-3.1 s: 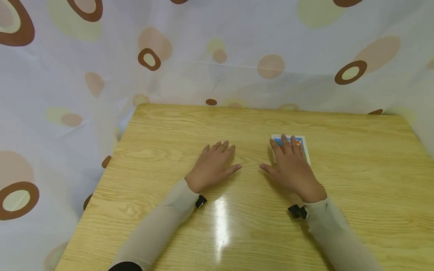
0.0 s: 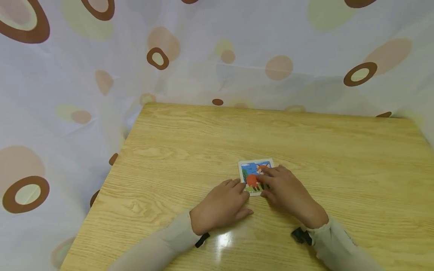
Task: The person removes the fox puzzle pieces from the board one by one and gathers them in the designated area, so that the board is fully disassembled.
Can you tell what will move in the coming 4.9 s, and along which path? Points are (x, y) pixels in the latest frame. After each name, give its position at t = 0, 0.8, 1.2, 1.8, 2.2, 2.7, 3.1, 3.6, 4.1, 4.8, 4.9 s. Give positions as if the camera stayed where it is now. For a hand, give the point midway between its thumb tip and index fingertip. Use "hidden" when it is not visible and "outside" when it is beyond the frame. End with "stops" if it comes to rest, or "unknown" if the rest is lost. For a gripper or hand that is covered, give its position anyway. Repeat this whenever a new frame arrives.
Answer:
white square puzzle board: (258, 177) (249, 184) (249, 187) (249, 186) (249, 186) (239, 186) (237, 186) (222, 172) stops
blue sky and treetop puzzle piece: (247, 169) (239, 177) (239, 177) (239, 177) (238, 177) (251, 163) (261, 146) (262, 157) stops
blue sky and fox ear puzzle piece: (256, 167) hidden hidden hidden hidden (235, 176) (234, 176) (222, 163) stops
fox face puzzle piece: (266, 165) hidden hidden hidden hidden (245, 176) (244, 175) (231, 163) stops
tree and fox rump puzzle piece: (249, 178) hidden hidden hidden hidden (230, 189) (227, 188) (213, 173) stops
orange fox body puzzle piece: (256, 178) hidden hidden hidden hidden (238, 186) (237, 186) (222, 172) stops
fox chest and sky puzzle piece: hidden hidden hidden hidden hidden (248, 185) (247, 184) (232, 172) stops
grass and fox hind leg puzzle piece: hidden hidden hidden hidden hidden hidden (228, 197) (213, 181) stops
left hand: (251, 204) (253, 205) (252, 204) (250, 203) (250, 204) (234, 200) (229, 189) (216, 173) stops
right hand: (262, 184) (249, 181) (243, 174) (243, 175) (242, 174) (254, 160) (264, 144) (265, 154) (262, 155) (225, 162) (226, 161)

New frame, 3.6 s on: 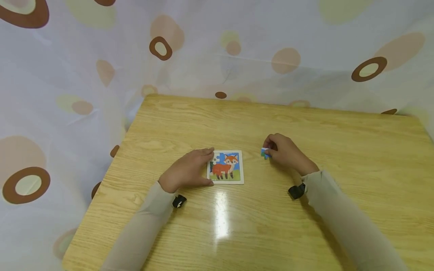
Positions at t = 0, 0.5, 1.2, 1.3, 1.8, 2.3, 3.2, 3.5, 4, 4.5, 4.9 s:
blue sky and fox ear puzzle piece: (224, 158) (224, 158) (221, 158) (222, 158) (222, 158) (224, 159) (276, 150) (277, 153) stops
right hand: (268, 150) (265, 150) (228, 157) (229, 156) (230, 157) (231, 156) (280, 149) (281, 151) (281, 153) (280, 150) (247, 156)

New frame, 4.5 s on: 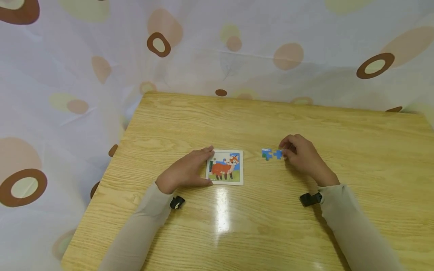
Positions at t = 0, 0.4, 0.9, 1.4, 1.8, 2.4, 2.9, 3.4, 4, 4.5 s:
fox face puzzle piece: (235, 158) (235, 158) (235, 158) (235, 157) (236, 154) (297, 150) (297, 155) stops
left hand: (218, 167) (218, 166) (231, 175) (231, 174) (232, 174) (232, 174) (231, 174) (232, 174) (232, 174) (225, 168)
right hand: (282, 149) (248, 156) (238, 159) (239, 156) (241, 152) (297, 146) (299, 151) (299, 152) (284, 147) (233, 156)

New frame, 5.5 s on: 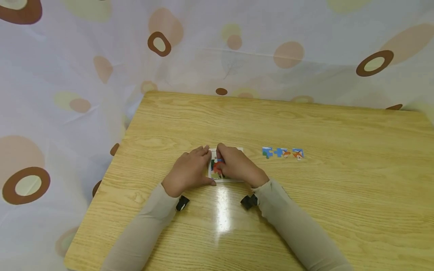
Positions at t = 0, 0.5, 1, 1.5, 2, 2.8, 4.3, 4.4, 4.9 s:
tree and fox rump puzzle piece: (216, 165) (232, 160) (267, 164) (264, 164) (219, 162) (215, 164) (268, 163) stops
grass and fox hind leg puzzle piece: (216, 174) (230, 171) (267, 175) (264, 175) (220, 172) (216, 172) stops
right hand: (224, 162) (239, 157) (272, 161) (269, 161) (227, 158) (223, 160) (272, 165) (272, 164) (266, 161)

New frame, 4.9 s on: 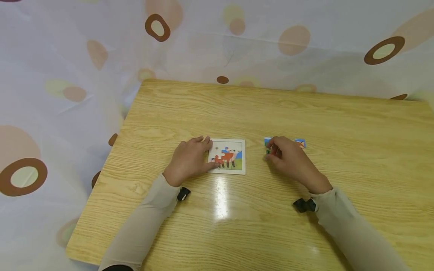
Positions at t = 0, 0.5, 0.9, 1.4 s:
right hand: (269, 153) (235, 150) (231, 153) (232, 152)

